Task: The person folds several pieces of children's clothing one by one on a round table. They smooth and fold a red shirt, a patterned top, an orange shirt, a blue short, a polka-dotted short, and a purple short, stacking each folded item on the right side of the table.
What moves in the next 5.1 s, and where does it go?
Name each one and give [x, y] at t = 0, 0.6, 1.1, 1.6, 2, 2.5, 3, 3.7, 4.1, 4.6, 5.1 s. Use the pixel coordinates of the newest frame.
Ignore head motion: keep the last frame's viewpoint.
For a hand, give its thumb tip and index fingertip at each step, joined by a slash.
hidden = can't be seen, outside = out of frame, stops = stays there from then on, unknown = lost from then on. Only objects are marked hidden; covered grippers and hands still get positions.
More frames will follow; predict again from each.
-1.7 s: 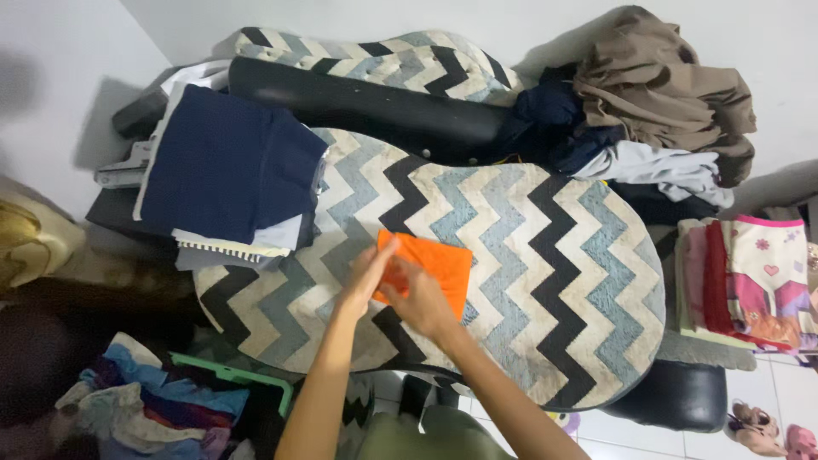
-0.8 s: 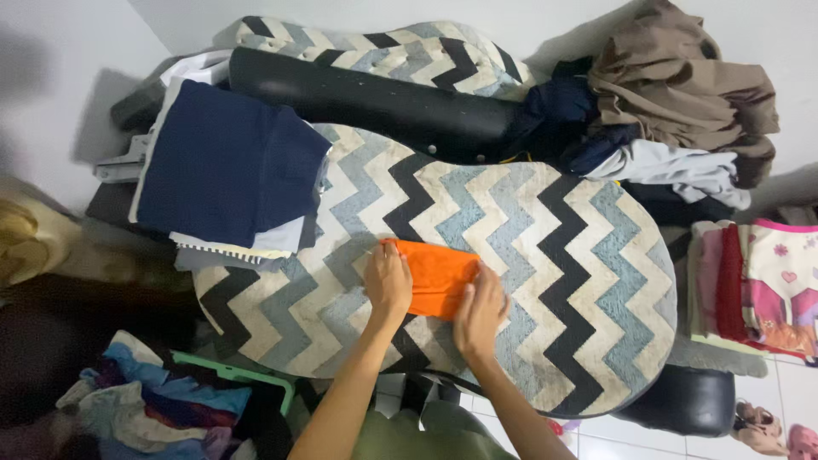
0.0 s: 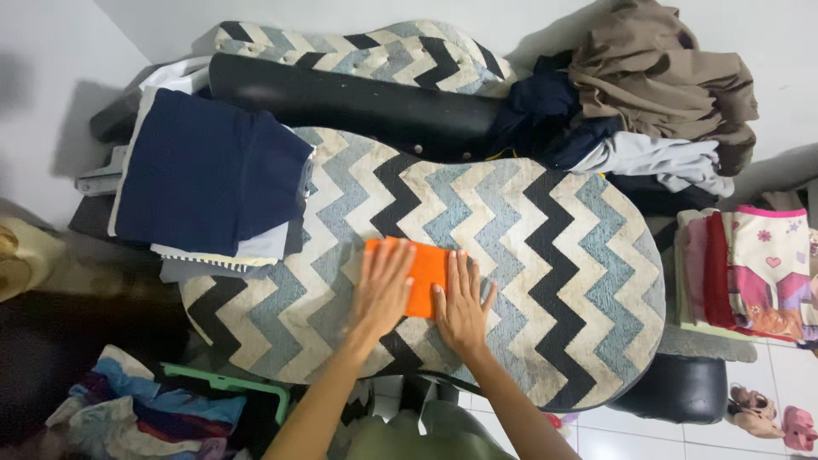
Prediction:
orange shirt: [417, 277] [433, 265] [501, 269] [499, 274] [510, 288] [739, 279] [765, 283] [771, 278] stops
light blue shorts: [138, 388] [138, 388] [138, 388] [138, 388] [138, 388] [138, 388] [138, 388] [138, 388] [138, 388] [207, 407] [235, 395]
white polka-dotted shorts: [109, 428] [109, 428] [109, 428] [109, 428] [109, 428] [109, 428] [109, 428] [109, 428] [109, 428] [109, 428] outside
left hand: [409, 277]/[408, 244] [362, 273]/[346, 248] [415, 267]/[404, 239] [492, 280]/[477, 243] [508, 280]/[481, 264] [729, 280]/[704, 232] [750, 287]/[724, 247] [457, 375]/[457, 356] outside outside outside
right hand: [438, 285]/[455, 255] [460, 257]/[455, 242] [475, 340]/[480, 308] [514, 281]/[543, 257] [536, 290]/[536, 283] [806, 295]/[798, 275] outside [525, 371]/[516, 355] outside outside outside/[184, 447]

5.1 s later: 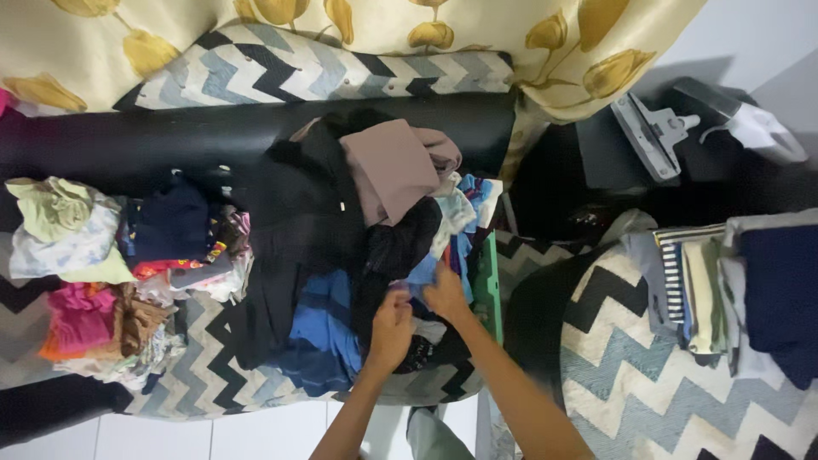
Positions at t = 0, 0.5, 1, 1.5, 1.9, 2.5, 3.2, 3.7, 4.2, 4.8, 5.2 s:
light blue shorts: [428, 266] [469, 352] outside outside outside outside outside outside outside outside outside
white polka-dotted shorts: [422, 345] [437, 382] outside [615, 352] [632, 321] stops
left hand: [408, 304]/[408, 295] [424, 303]/[421, 289] outside/[566, 453] [698, 452]/[791, 453] outside outside outside outside outside outside outside
right hand: [423, 283]/[432, 267] [497, 408]/[494, 379] outside outside outside outside outside outside outside outside outside

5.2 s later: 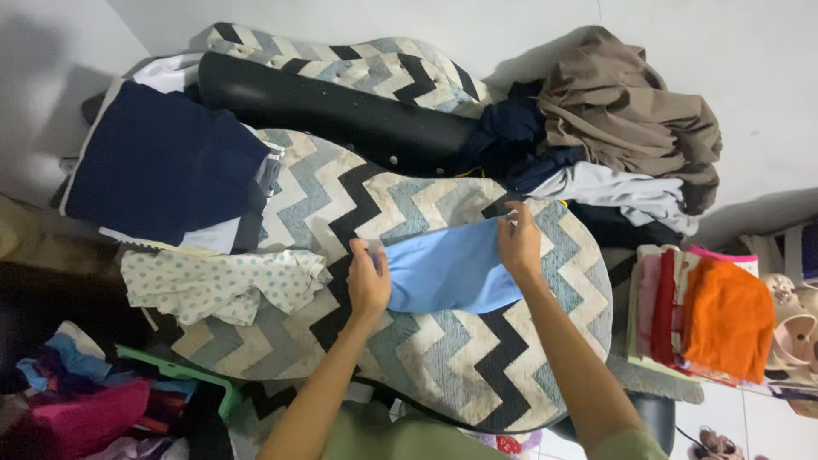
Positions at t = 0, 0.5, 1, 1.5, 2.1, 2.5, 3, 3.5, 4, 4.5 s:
light blue shorts: [450, 268] [444, 267] [437, 282] [435, 282] [428, 283] [448, 289] [462, 280] [471, 284] [466, 275] [419, 259]
left hand: [381, 248]/[366, 244] [386, 285]/[360, 284] [373, 273]/[357, 270] [422, 290]/[429, 257] [373, 288]/[348, 269] [398, 281]/[387, 270] [451, 321]/[456, 291] [438, 295]/[435, 281] [441, 250]/[436, 234] [388, 282]/[375, 276]
right hand: [503, 218]/[510, 203] [509, 278]/[513, 287] [499, 308]/[518, 302] [425, 287]/[432, 254] [447, 272]/[459, 247] [432, 271]/[431, 254] [489, 282]/[502, 266] [498, 290]/[528, 286] [485, 283]/[497, 283] [457, 280]/[466, 276]

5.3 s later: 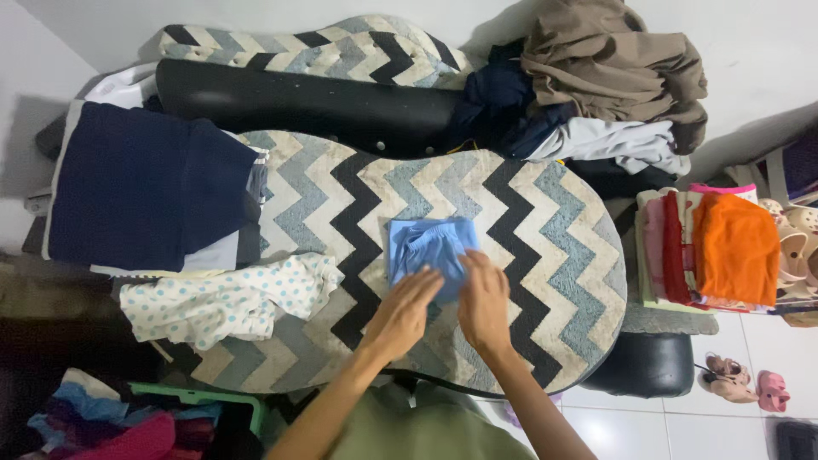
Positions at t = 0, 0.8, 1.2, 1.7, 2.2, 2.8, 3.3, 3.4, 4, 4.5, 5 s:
light blue shorts: [433, 256] [437, 260] [589, 277] [785, 281] [753, 259] stops
white polka-dotted shorts: [227, 302] [227, 302] [227, 302] [227, 302] [227, 302] [227, 302] [227, 302] [246, 287] [374, 308] [431, 272] [437, 269]
left hand: [425, 299]/[439, 275] [426, 250]/[410, 244] [573, 253]/[574, 218] [816, 232]/outside [753, 274]/[757, 237] [636, 270]/[630, 239] [262, 328]/[225, 320] [232, 337]/[189, 325] [282, 238]/[277, 220] [365, 316]/[380, 284] [408, 321]/[412, 288]
right hand: [467, 286]/[461, 255] [449, 260]/[456, 257] [618, 296]/[625, 284] [793, 302]/[799, 300] [777, 275]/[796, 247] [663, 273]/[684, 239] [353, 323]/[343, 310] [322, 326]/[317, 305] [421, 277]/[422, 287] [518, 356]/[519, 324] [525, 317]/[521, 302]

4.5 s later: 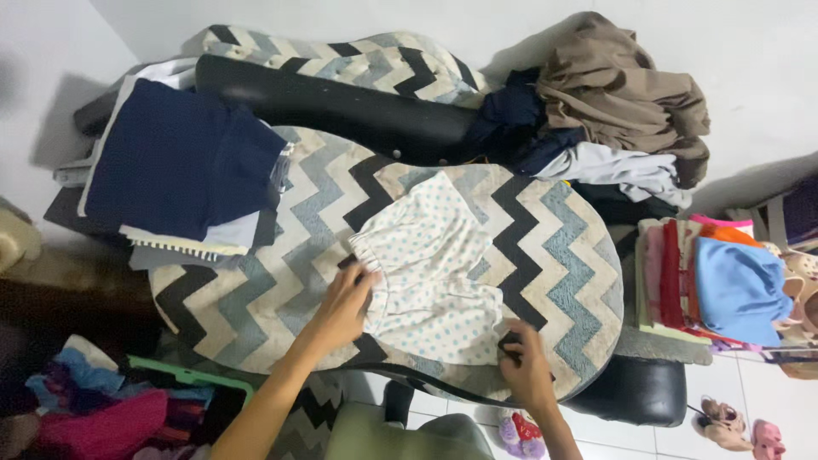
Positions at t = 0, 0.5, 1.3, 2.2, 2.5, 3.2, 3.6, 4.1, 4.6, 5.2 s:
white polka-dotted shorts: [428, 275] [434, 271] [439, 263] [439, 266] [436, 272] [429, 290] [429, 257] [431, 251] [426, 251] [437, 254]
left hand: [363, 304]/[380, 275] [403, 311]/[409, 280] [383, 266]/[372, 266] [379, 300]/[363, 277] [371, 323]/[378, 294] [362, 330]/[369, 320] [377, 236]/[358, 209] [382, 238]/[360, 212] [383, 252]/[354, 251] [389, 247]/[383, 246]
right hand: [506, 358]/[509, 326] [514, 316]/[512, 304] [501, 294]/[502, 294] [497, 318]/[510, 303] [469, 340]/[503, 312] [483, 373]/[471, 352] [498, 242]/[481, 248] [477, 251]/[487, 250] [423, 230]/[422, 203] [416, 222]/[410, 205]

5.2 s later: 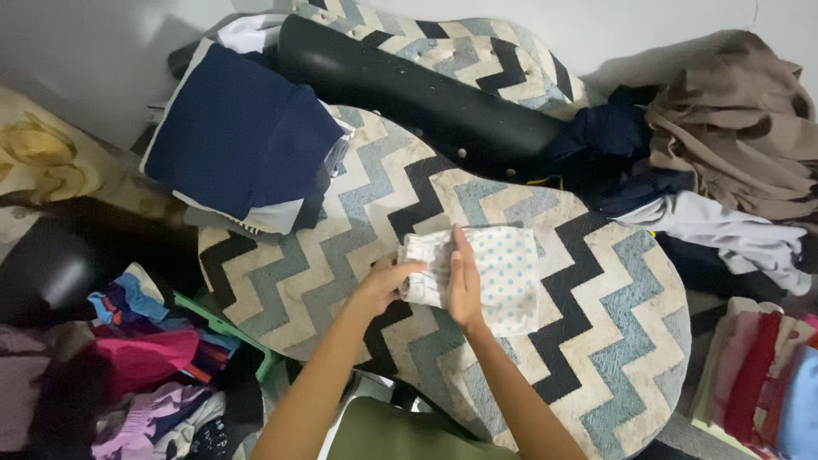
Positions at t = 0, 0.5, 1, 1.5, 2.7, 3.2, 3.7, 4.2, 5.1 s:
white polka-dotted shorts: [476, 276] [496, 274] [493, 281] [476, 274] [475, 298] [483, 301] [477, 295] [547, 363] outside
left hand: [421, 264]/[418, 257] [495, 302]/[498, 284] [474, 301]/[468, 298] [442, 329]/[435, 315] [445, 313]/[453, 297] [457, 314]/[478, 288] [451, 292]/[442, 274] [531, 340]/[553, 321] outside
right hand: [456, 251]/[455, 224] [506, 278]/[524, 263] [495, 276]/[504, 276] [515, 266]/[528, 247] [520, 318]/[532, 318] [553, 317]/[576, 309] [482, 301]/[531, 278] [540, 389]/[550, 347] outside

